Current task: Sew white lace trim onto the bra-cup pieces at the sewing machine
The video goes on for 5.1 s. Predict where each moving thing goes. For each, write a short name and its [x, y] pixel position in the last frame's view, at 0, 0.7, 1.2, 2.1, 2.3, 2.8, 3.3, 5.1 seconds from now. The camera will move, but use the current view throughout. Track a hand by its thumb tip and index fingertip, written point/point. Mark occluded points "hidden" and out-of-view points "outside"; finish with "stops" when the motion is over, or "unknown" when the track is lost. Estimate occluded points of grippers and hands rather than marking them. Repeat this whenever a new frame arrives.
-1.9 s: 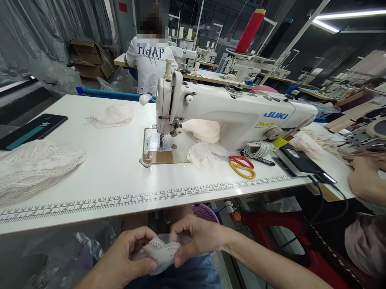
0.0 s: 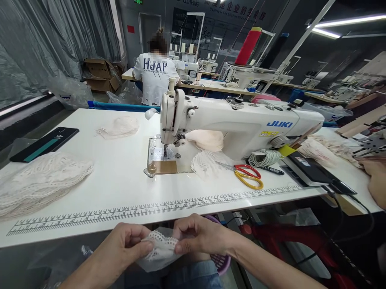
white lace bra-cup piece: [158, 250] [152, 231] [155, 235] [153, 197] [155, 187] [163, 173] [162, 162] [158, 194]
left hand: [160, 240]/[160, 248] [151, 216]/[150, 224] [156, 226]/[155, 225] [166, 185]/[158, 185] [164, 172]/[158, 172] unknown
right hand: [174, 258]/[175, 250] [163, 241]/[169, 231] [159, 236]/[167, 234] [176, 187]/[170, 192] [174, 178]/[170, 182] [170, 169]/[171, 174] [175, 160]/[168, 156] [157, 189]/[157, 174]

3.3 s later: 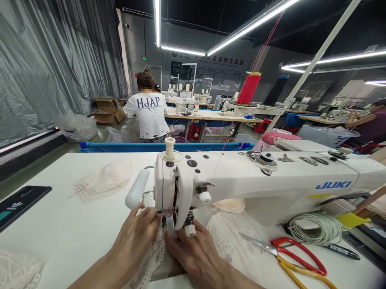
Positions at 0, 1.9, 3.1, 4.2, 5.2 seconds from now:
white lace bra-cup piece: [154, 253] outside hidden hidden hidden
right hand: [176, 242]/[165, 235] outside/[143, 287] unknown

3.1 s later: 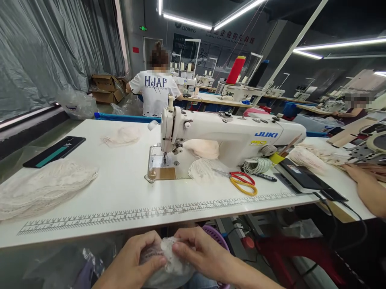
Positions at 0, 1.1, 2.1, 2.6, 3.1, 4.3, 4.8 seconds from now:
white lace bra-cup piece: [166, 263] [164, 262] [173, 272] [169, 259] [155, 225] [159, 171] [159, 169]
left hand: [168, 256]/[157, 261] [174, 251]/[168, 266] [179, 263]/[172, 278] [174, 265]/[164, 267] [156, 206]/[146, 214] [159, 160]/[163, 162] unknown
right hand: [169, 246]/[174, 255] [171, 265]/[176, 258] [190, 285]/[185, 271] [177, 256]/[185, 256] [161, 226]/[171, 226] [170, 170]/[166, 170] [167, 176]/[166, 169]

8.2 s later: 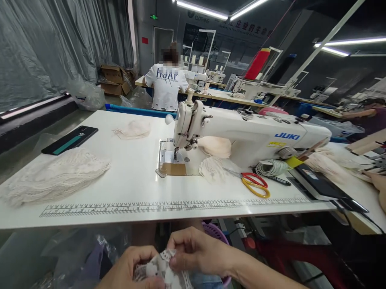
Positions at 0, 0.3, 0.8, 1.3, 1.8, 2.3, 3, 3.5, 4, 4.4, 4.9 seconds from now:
white lace bra-cup piece: [163, 271] [166, 268] [168, 276] [165, 265] [167, 261] [170, 255] [159, 169] [164, 159] [159, 160] [160, 157] [161, 155]
left hand: [167, 283]/[158, 283] [167, 274]/[156, 278] [168, 276]/[162, 275] [170, 251]/[161, 264] [165, 240]/[156, 256] [169, 247]/[165, 254] [171, 158]/[166, 160] [170, 145]/[169, 150] [171, 160]/[177, 161] stops
right hand: [169, 268]/[175, 265] outside/[167, 255] [178, 255]/[176, 268] [179, 266]/[176, 252] [183, 250]/[183, 248] [182, 247]/[180, 245] [188, 168]/[179, 165] [181, 164]/[177, 165] [187, 166]/[183, 168] stops

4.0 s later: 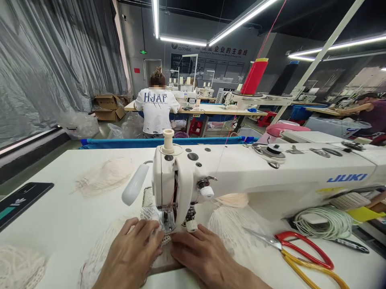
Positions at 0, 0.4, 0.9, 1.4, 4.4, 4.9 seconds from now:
white lace bra-cup piece: [130, 245] [132, 237] [136, 228] [137, 223] hidden outside
left hand: [152, 235]/[164, 233] [154, 236]/[165, 232] [155, 229]/[168, 225] unknown
right hand: [180, 254]/[173, 254] [179, 250]/[175, 253] [176, 245]/[172, 248] [176, 242]/[169, 242] [264, 247]/[263, 258] unknown

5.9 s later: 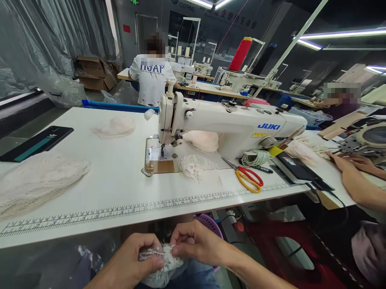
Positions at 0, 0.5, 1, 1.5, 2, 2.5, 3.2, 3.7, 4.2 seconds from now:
white lace bra-cup piece: [162, 265] [168, 262] [172, 259] [168, 253] [171, 256] [175, 260] [171, 252] [159, 243] [165, 263]
left hand: [167, 259]/[158, 265] [170, 252]/[166, 257] [167, 244]/[159, 257] [165, 237]/[155, 253] [171, 242]/[164, 256] [175, 243]/[167, 260] [174, 247]/[172, 255] [166, 274]/[172, 275] [171, 239]/[167, 250]
right hand: [169, 260]/[171, 252] [170, 250]/[173, 260] [179, 259]/[180, 264] [178, 258]/[180, 259] [185, 267]/[186, 263] [179, 266]/[182, 265] [176, 254]/[179, 250] [188, 246]/[182, 252] [171, 264]/[177, 256]

